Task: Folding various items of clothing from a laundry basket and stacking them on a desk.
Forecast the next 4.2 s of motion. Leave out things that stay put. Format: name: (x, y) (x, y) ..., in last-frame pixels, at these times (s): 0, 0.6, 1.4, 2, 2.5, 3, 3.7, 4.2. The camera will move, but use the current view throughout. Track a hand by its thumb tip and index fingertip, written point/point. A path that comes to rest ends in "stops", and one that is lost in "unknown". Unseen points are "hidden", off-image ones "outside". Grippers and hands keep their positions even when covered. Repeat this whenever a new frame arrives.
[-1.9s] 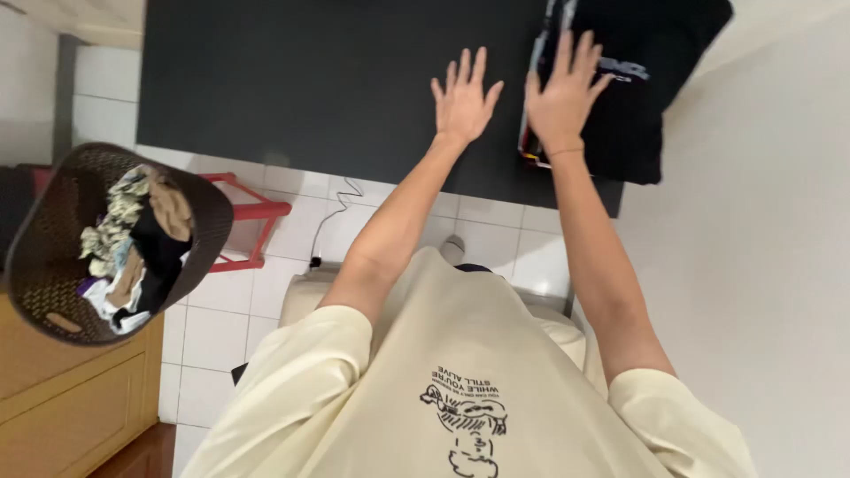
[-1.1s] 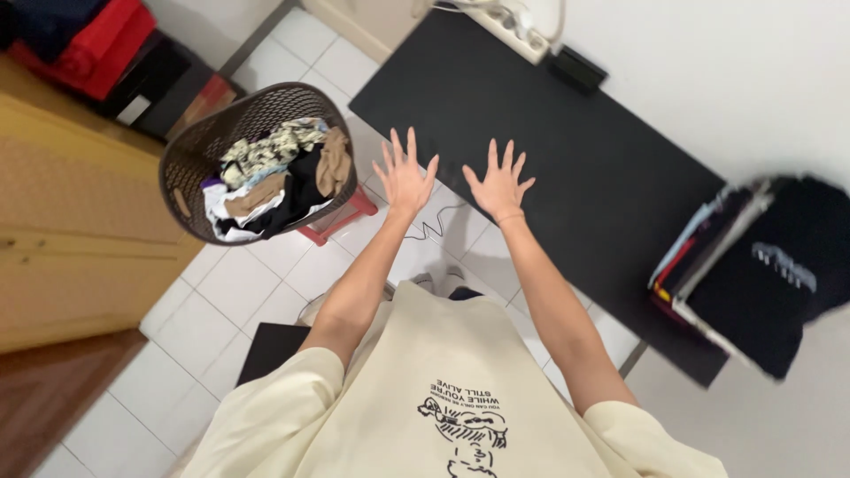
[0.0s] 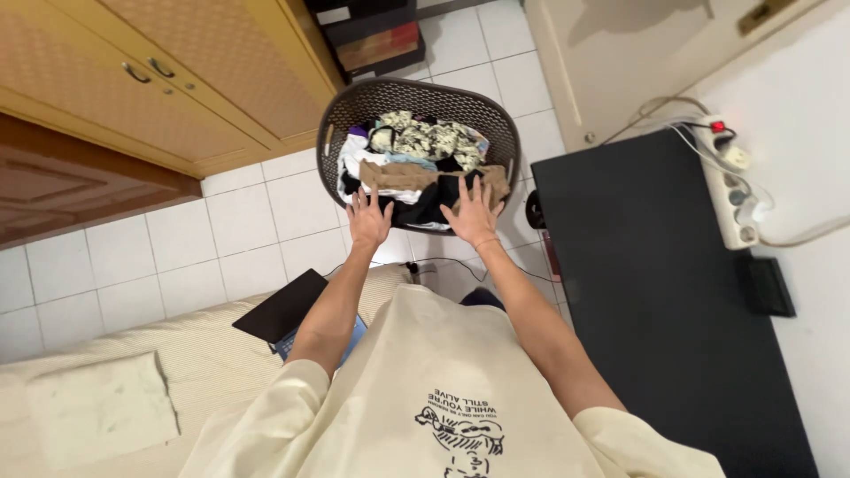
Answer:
white shorts with purple trim: (361, 162) (355, 178) (390, 187) (697, 183) outside (830, 305) (817, 306) (847, 330)
left hand: (392, 203)/(372, 183) (352, 205)/(345, 185) (380, 131)/(355, 82) (685, 40)/(692, 36) outside (665, 270)/(690, 253) (660, 287)/(646, 285) (716, 314)/(732, 287)
right hand: (441, 208)/(462, 174) (416, 217)/(423, 194) (404, 126)/(393, 105) (785, 219)/(790, 200) outside (698, 369)/(728, 365) (704, 329)/(729, 315) (759, 333)/(760, 318)

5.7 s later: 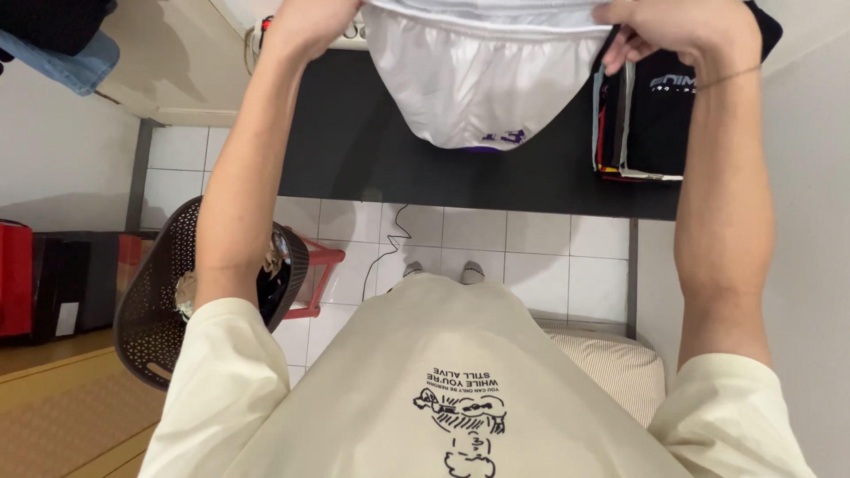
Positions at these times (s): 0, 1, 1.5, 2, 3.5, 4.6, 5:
white shorts with purple trim: (478, 69) (480, 44) (464, 121) (460, 159) (462, 150) stops
right hand: (603, 11)/(606, 35) outside/(622, 6) (522, 190)/(513, 182) (512, 242)/(510, 228) (518, 138)/(528, 122) (536, 148)/(535, 154) (509, 147)/(501, 147)

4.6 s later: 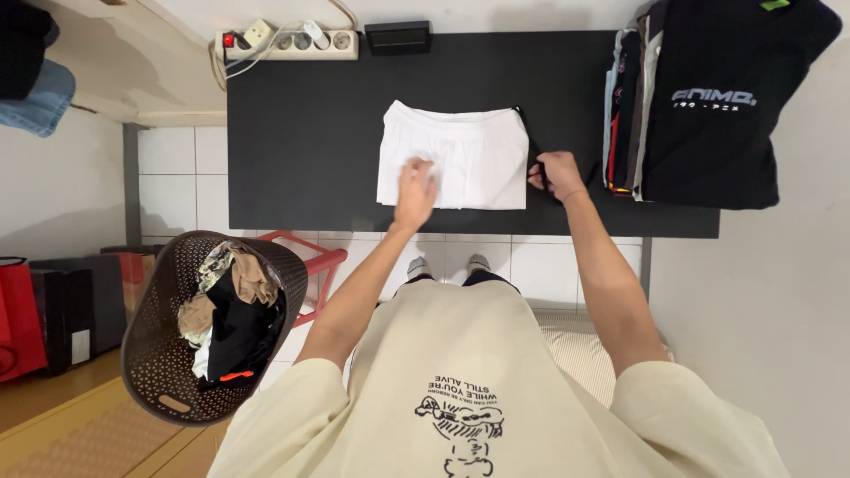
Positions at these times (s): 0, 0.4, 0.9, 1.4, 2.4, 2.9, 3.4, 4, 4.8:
white shorts with purple trim: (453, 158) (452, 160) (458, 156) (454, 160) (480, 177) (482, 175) (474, 177) (461, 180) (485, 162)
left hand: (431, 180)/(430, 161) (500, 176)/(501, 171) (453, 152)/(451, 139) (400, 168)/(376, 145) (503, 209)/(521, 177) (480, 196)/(457, 160) (491, 210)/(474, 184) (390, 170)/(386, 171) (443, 133)/(472, 113)
right hand: (543, 153)/(542, 158) (513, 158)/(503, 159) (498, 164)/(495, 168) (516, 158)/(538, 155) (530, 161)/(505, 178) (511, 167)/(499, 174) (499, 172)/(487, 174) (529, 168)/(522, 182) (534, 184)/(528, 174)

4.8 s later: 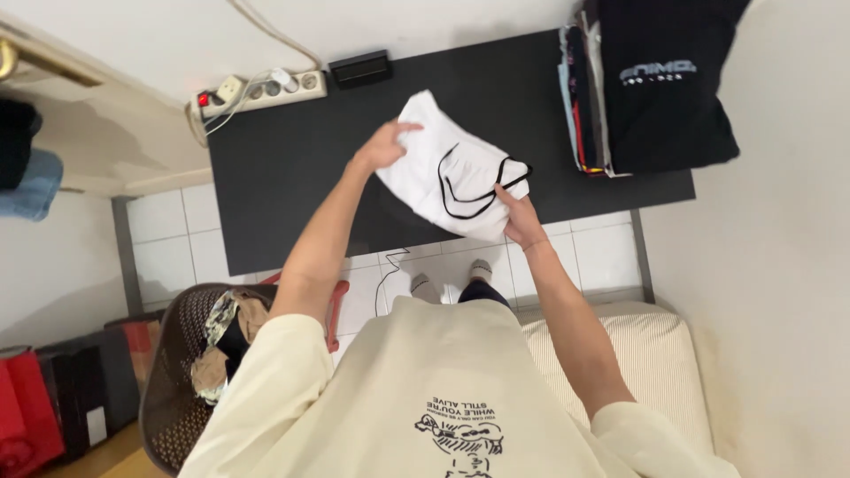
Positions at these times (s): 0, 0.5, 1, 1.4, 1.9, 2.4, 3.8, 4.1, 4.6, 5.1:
white shorts with purple trim: (452, 170) (510, 125) (524, 105) (514, 102) (406, 395) stops
white T-shirt with eye print: (198, 430) (198, 430) (198, 430) (198, 430) (198, 430) (198, 430) (198, 430) (198, 430) outside outside
black garment: (235, 343) (235, 343) (235, 343) (235, 343) (235, 343) (235, 343) outside (210, 476) (232, 447) (205, 454)
left hand: (400, 153)/(423, 129) (475, 89)/(511, 72) (513, 121)/(502, 86) (513, 119)/(501, 81) (465, 167)/(447, 130) (332, 266)/(293, 252) outside outside outside/(247, 475) outside
right hand: (495, 187)/(490, 178) (521, 178)/(504, 169) (518, 150)/(531, 137) (494, 160)/(519, 125) (473, 187)/(492, 156) (365, 267)/(368, 230) outside/(232, 463) (232, 455)/(231, 438) (239, 441)/(239, 400) outside/(209, 454)

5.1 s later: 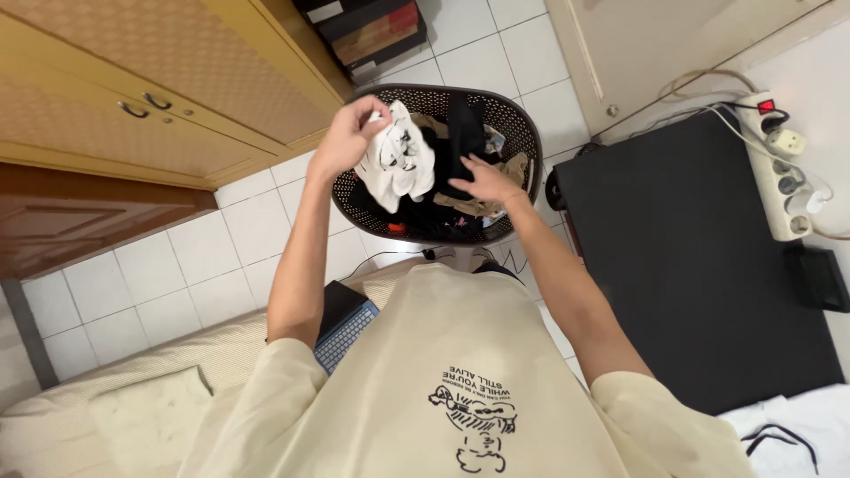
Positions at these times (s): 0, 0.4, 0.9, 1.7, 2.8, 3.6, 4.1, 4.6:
white T-shirt with eye print: (396, 157) (502, 184) outside outside outside outside outside outside
black garment: (461, 143) (613, 144) stops
left hand: (387, 123)/(388, 124) (432, 87)/(450, 80) (730, 135)/(798, 87) (722, 230)/(732, 202) outside outside outside outside
right hand: (451, 182)/(463, 148) (533, 130)/(521, 114) outside (814, 309)/(804, 309) outside outside outside outside

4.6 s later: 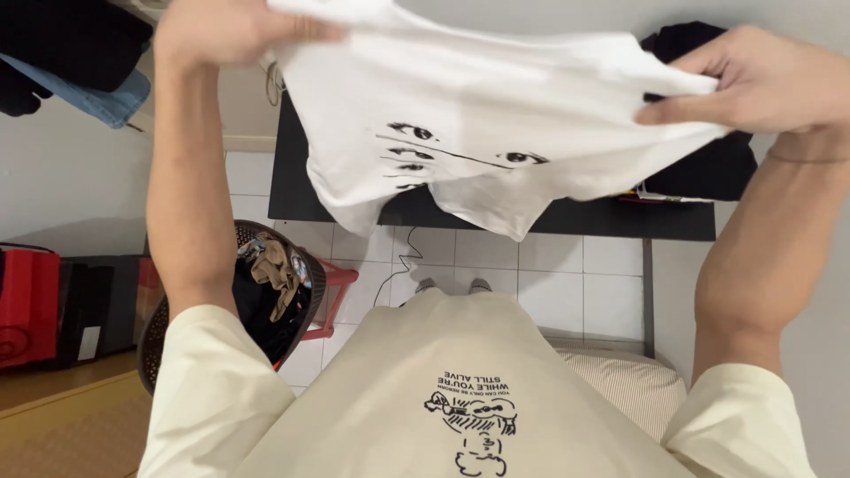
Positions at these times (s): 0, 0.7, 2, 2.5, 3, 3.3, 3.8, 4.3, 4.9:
white T-shirt with eye print: (478, 119) (475, 126) (476, 85) (479, 86) (482, 88) (472, 135) (485, 132) (491, 144) (487, 154)
left hand: (341, 31)/(330, 20) (503, 74)/(463, 46) (303, 19)/(284, 18) unknown
right hand: (647, 114)/(638, 86) (484, 37)/(476, 21) unknown

